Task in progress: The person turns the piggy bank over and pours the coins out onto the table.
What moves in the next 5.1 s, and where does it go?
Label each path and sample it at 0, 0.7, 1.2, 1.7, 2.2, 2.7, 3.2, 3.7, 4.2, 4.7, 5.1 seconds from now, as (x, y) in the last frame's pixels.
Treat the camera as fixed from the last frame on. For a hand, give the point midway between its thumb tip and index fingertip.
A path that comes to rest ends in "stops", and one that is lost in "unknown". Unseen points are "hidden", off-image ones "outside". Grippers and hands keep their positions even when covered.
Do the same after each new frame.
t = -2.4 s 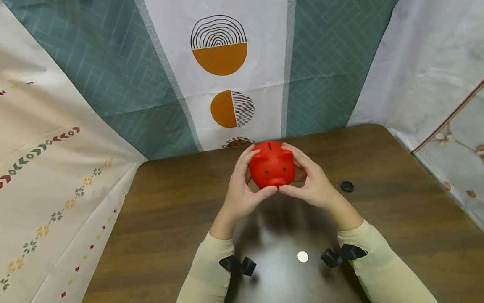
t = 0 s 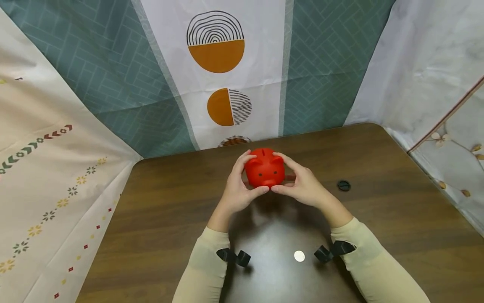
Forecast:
red piggy bank: (265, 169) (265, 167) (265, 166) (265, 168) (267, 167) (268, 160) (266, 169) (265, 168) (266, 161) (267, 168) (266, 158)

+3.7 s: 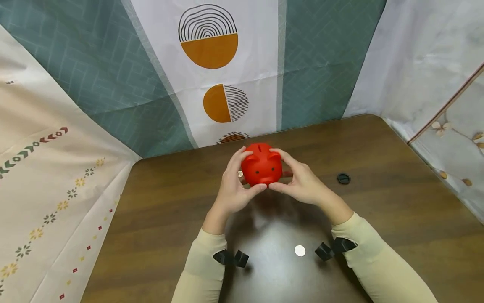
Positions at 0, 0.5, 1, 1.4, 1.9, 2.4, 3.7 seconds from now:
red piggy bank: (262, 165) (262, 157) (264, 165) (262, 155) (264, 165) (263, 162) (219, 196)
left hand: (258, 169) (258, 166) (259, 167) (258, 168) (259, 167) (259, 167) (211, 203)
right hand: (268, 168) (270, 164) (269, 167) (269, 167) (267, 167) (268, 166) (225, 197)

